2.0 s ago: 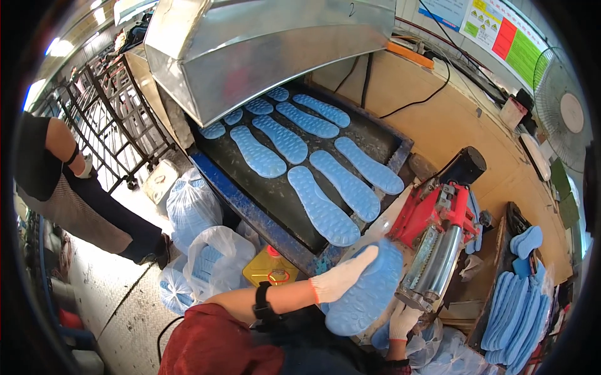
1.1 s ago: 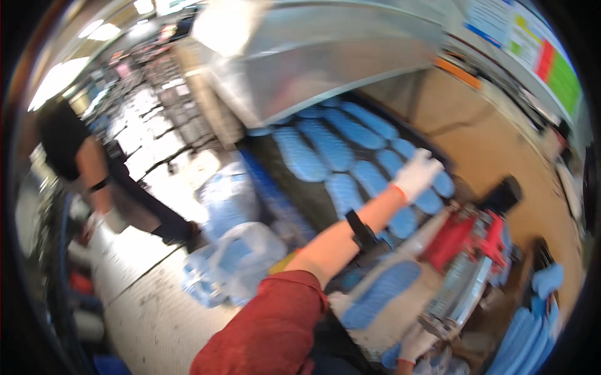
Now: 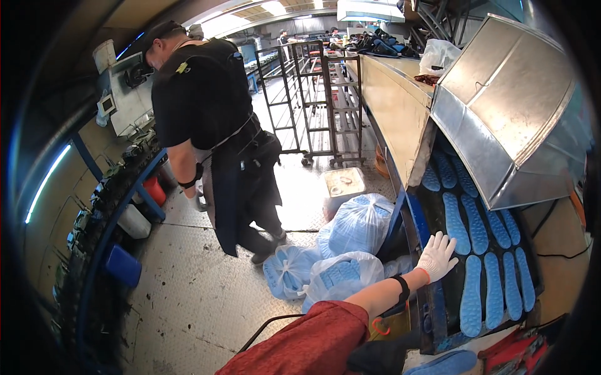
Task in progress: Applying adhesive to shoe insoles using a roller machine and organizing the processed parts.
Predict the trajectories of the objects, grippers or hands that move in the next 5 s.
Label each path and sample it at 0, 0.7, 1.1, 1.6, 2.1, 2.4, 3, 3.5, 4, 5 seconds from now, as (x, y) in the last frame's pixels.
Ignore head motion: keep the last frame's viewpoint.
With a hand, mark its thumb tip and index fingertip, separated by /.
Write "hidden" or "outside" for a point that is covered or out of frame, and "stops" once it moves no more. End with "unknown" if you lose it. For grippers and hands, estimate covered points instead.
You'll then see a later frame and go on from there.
left hand: (455, 259)/(453, 237) (454, 257)/(451, 237) (258, 205)/(240, 185) (78, 138)/(78, 143) (49, 124)/(54, 125) (49, 119)/(51, 126) (41, 154)/(45, 153) (43, 149)/(45, 144) (57, 240)/(49, 236) (70, 221)/(57, 216)
right hand: outside outside outside outside outside outside outside (147, 11)/(146, 8) (83, 57)/(83, 51) outside

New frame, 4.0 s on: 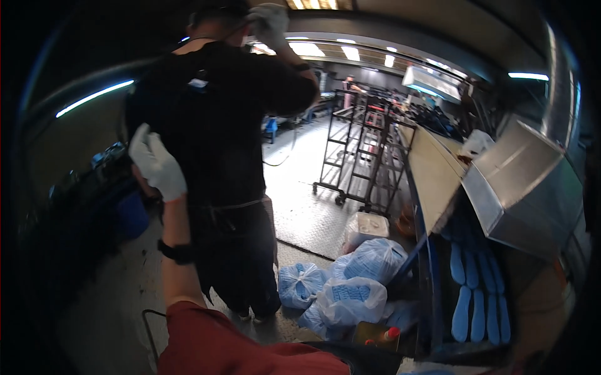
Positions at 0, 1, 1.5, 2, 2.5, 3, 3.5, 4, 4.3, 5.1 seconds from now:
left hand: (154, 134)/(143, 125) (176, 131)/(170, 116) (316, 190)/(319, 178) (380, 331)/(394, 299) (376, 328)/(402, 307) (394, 338)/(421, 331) (419, 358)/(434, 354) (432, 362)/(441, 356) (425, 355)/(453, 349) outside
right hand: (315, 37)/(330, 38) outside outside outside outside outside outside outside outside outside

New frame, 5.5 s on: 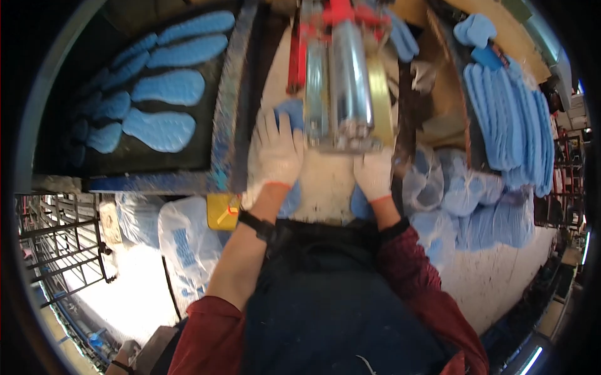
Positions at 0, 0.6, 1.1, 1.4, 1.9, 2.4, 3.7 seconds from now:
left hand: (293, 142)/(286, 110) (302, 132)/(288, 116) (303, 137)/(289, 120) (299, 138)/(290, 123) (287, 146)/(284, 131) outside/(276, 371) outside
right hand: (361, 154)/(369, 157) (366, 146)/(368, 140) (364, 149)/(369, 139) (370, 154)/(377, 142) (331, 244)/(328, 236) (450, 360)/(432, 368) (458, 346)/(437, 358)

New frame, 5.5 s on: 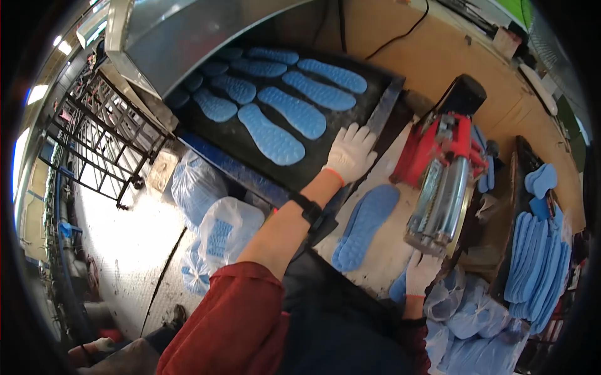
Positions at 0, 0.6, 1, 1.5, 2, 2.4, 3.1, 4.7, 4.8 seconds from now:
blue foam insole: (399, 284) (399, 284) (399, 284) (399, 284) (399, 284) (420, 263) (478, 216) (342, 171) (333, 167)
blue foam insole: hidden hidden hidden hidden hidden hidden (435, 276) (386, 257) (396, 266)
left hand: (371, 158)/(370, 140) (380, 158)/(376, 143) (364, 190)/(366, 170) (355, 191)/(359, 168) (355, 188)/(356, 161) (348, 186)/(355, 158) (409, 196)/(410, 159) (319, 161)/(332, 159) (316, 177)/(318, 169)
right hand: (417, 251)/(425, 243) (417, 251)/(426, 242) (412, 252)/(424, 244) (410, 255)/(434, 250) (418, 253)/(426, 251) (417, 252)/(426, 251) (459, 234)/(464, 218) (406, 245)/(406, 238) (420, 248)/(424, 238)

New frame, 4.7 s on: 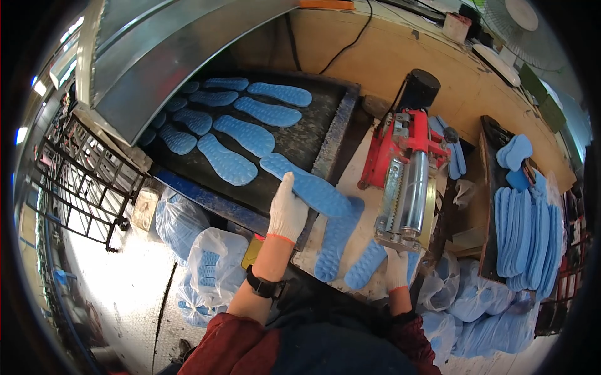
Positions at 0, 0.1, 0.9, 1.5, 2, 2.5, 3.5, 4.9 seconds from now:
blue foam insole: (371, 260) (382, 266) (390, 190) (331, 173) (308, 152) (313, 148) stops
blue foam insole: (411, 265) (411, 265) (411, 265) (411, 265) (399, 270) (462, 200) (331, 204) (327, 123)
blue foam insole: (338, 238) (338, 238) (338, 238) (338, 238) (338, 238) (338, 238) (331, 263) (427, 194)
left hand: (284, 180)/(296, 175) (282, 195)/(283, 187) (368, 174)/(369, 155) (294, 148)/(319, 145) (287, 147)/(280, 144) (337, 177)/(347, 152) (301, 173)/(330, 176) (398, 170)/(390, 143)
right hand: (387, 244)/(387, 237) (402, 245)/(404, 234) (420, 243)/(424, 235) (400, 249)/(409, 241) (402, 252)/(419, 242) (447, 218)/(447, 201) (343, 238)/(350, 237) (457, 245)/(455, 240)

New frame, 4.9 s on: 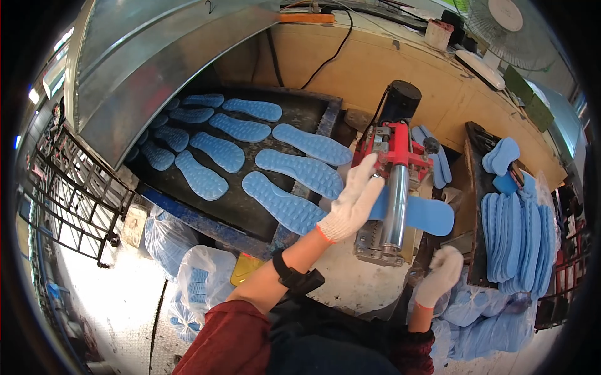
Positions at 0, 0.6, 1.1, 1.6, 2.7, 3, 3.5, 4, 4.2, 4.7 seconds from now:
blue foam insole: (285, 205) (285, 205) (285, 205) (285, 205) (285, 205) (285, 205) (267, 196) (263, 195) (263, 195) hidden
blue foam insole: (300, 171) (300, 171) (300, 171) (300, 171) (300, 171) (300, 171) (300, 171) (281, 164) (289, 163) hidden
blue foam insole: (408, 210) (326, 228) (320, 117) (323, 120) (315, 119) (315, 117) (315, 117) (315, 117) (315, 117) hidden
left hand: (380, 186)/(372, 159) (313, 183)/(338, 191) (301, 100)/(313, 102) (356, 160)/(353, 149) (355, 159)/(346, 150) (359, 162)/(348, 158) (312, 217)/(316, 207) (318, 201)/(311, 192) (323, 204)/(318, 198) (307, 277)/(318, 250)
right hand: (444, 256)/(442, 251) (384, 261)/(390, 256) (385, 270)/(387, 263) (388, 262)/(380, 257) (377, 262)/(381, 257) (377, 261)/(381, 256) (376, 258)/(383, 261) (376, 259)/(382, 265) (372, 263)/(377, 264) (437, 336)/(428, 335)

